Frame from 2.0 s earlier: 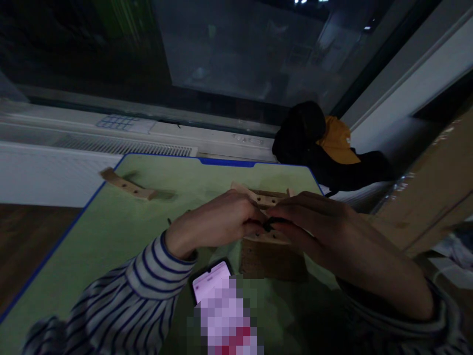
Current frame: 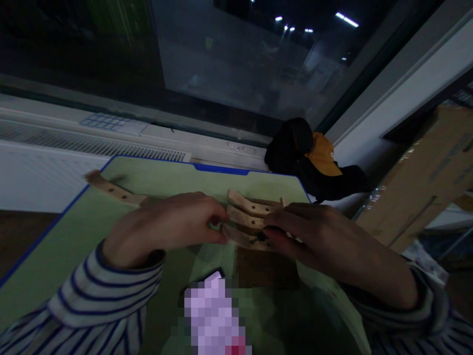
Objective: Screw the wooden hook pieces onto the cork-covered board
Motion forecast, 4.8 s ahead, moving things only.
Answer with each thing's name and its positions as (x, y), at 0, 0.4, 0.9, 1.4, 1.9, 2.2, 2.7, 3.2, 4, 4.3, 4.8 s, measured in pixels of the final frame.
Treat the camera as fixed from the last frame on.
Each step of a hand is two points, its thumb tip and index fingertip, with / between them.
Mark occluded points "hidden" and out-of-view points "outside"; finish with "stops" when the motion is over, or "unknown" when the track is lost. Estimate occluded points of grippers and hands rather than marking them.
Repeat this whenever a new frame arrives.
small black screwdriver: (262, 236) (264, 234) (263, 235) (260, 238) (265, 232) (267, 230) (268, 233) hidden hidden (273, 233) (266, 234)
left hand: (223, 236)/(225, 238) (222, 236)/(223, 244) (225, 236)/(226, 241) (220, 237)/(221, 244) (222, 236)/(220, 242) (254, 243)/(257, 235) (261, 238)/(258, 230) (260, 243)/(265, 240) (263, 245)/(265, 236) (261, 243)/(262, 241) (259, 243)/(267, 240)
right hand: (271, 234)/(265, 229) (282, 239)/(248, 210) (274, 236)/(268, 226) (273, 246)/(255, 232) (267, 240)/(258, 222) (271, 239)/(262, 219) (276, 237)/(262, 225) (268, 240)/(264, 231) (267, 245)/(265, 234) (276, 243)/(265, 227) (272, 245)/(263, 233)

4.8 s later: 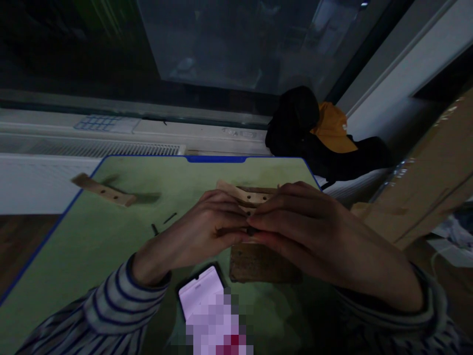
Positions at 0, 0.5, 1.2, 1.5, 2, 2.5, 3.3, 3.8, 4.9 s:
right hand: (258, 243)/(249, 229) (270, 242)/(250, 234) (268, 251)/(241, 230) (261, 240)/(244, 231) (264, 248)/(235, 225) (258, 239)/(247, 227) (255, 240)/(244, 225) (260, 242)/(240, 226) (255, 244)/(242, 223)

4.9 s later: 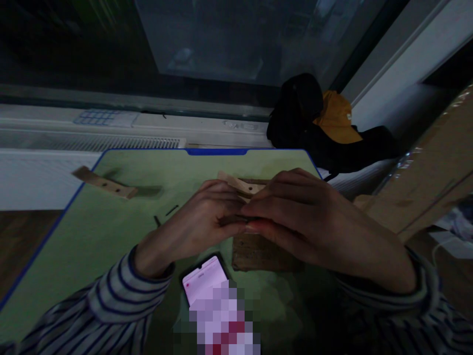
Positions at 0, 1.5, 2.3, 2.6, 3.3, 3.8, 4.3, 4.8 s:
right hand: (256, 232)/(243, 212) (258, 232)/(242, 211) (261, 237)/(241, 212) (261, 235)/(251, 227) (270, 234)/(248, 223) (260, 233)/(251, 218) (268, 230)/(258, 221) (271, 237)/(244, 222)

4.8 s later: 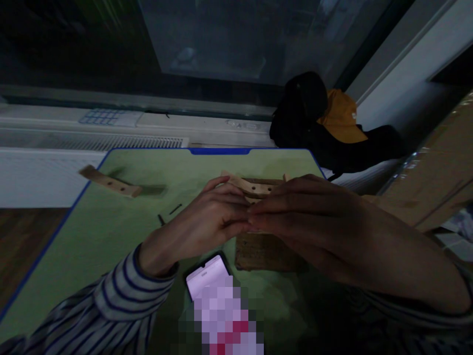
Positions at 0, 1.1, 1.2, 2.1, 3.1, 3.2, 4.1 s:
left hand: (254, 225)/(263, 221) (253, 220)/(257, 212) (261, 224)/(260, 217) (258, 229)/(266, 228) (260, 227)/(266, 227) (261, 225)/(265, 221) (257, 227)/(258, 221)
right hand: (277, 237)/(249, 221) (266, 220)/(256, 212) (266, 222)/(258, 214) (281, 236)/(260, 233) (268, 226)/(261, 218) (265, 224)/(262, 215) (262, 232)/(247, 205)

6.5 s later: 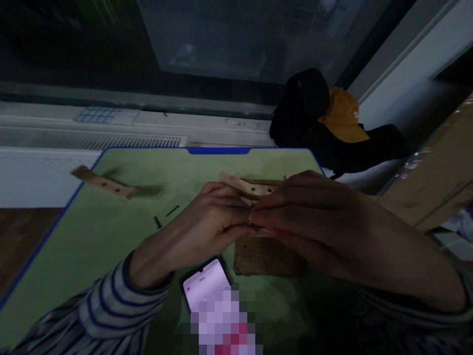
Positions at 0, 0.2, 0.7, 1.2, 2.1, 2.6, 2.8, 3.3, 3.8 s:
left hand: (256, 229)/(261, 228) (252, 228)/(258, 233) (255, 228)/(259, 230) (260, 230)/(259, 222) (255, 228)/(258, 231) (258, 231)/(253, 229) (258, 228)/(261, 229) (259, 229)/(253, 227) (253, 225)/(253, 235)
right hand: (271, 235)/(253, 223) (265, 233)/(254, 220) (269, 236)/(242, 220) (259, 235)/(248, 213) (267, 239)/(240, 218) (258, 236)/(250, 215) (267, 236)/(243, 216) (262, 237)/(252, 217) (260, 235)/(250, 220)

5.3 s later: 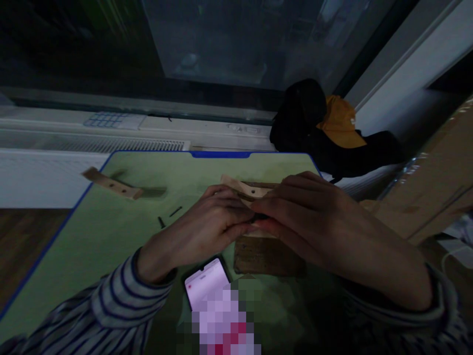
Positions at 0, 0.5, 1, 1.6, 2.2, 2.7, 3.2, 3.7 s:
small black screwdriver: (259, 217) (253, 224) (257, 222) (250, 222) hidden hidden (256, 223) (257, 219)
right hand: (260, 224)/(250, 207) (259, 233)/(246, 218) (261, 239)/(244, 210) (258, 230)/(249, 216) (261, 228)/(258, 218) (267, 232)/(249, 220) (264, 235)/(244, 212) (257, 227)/(252, 216)

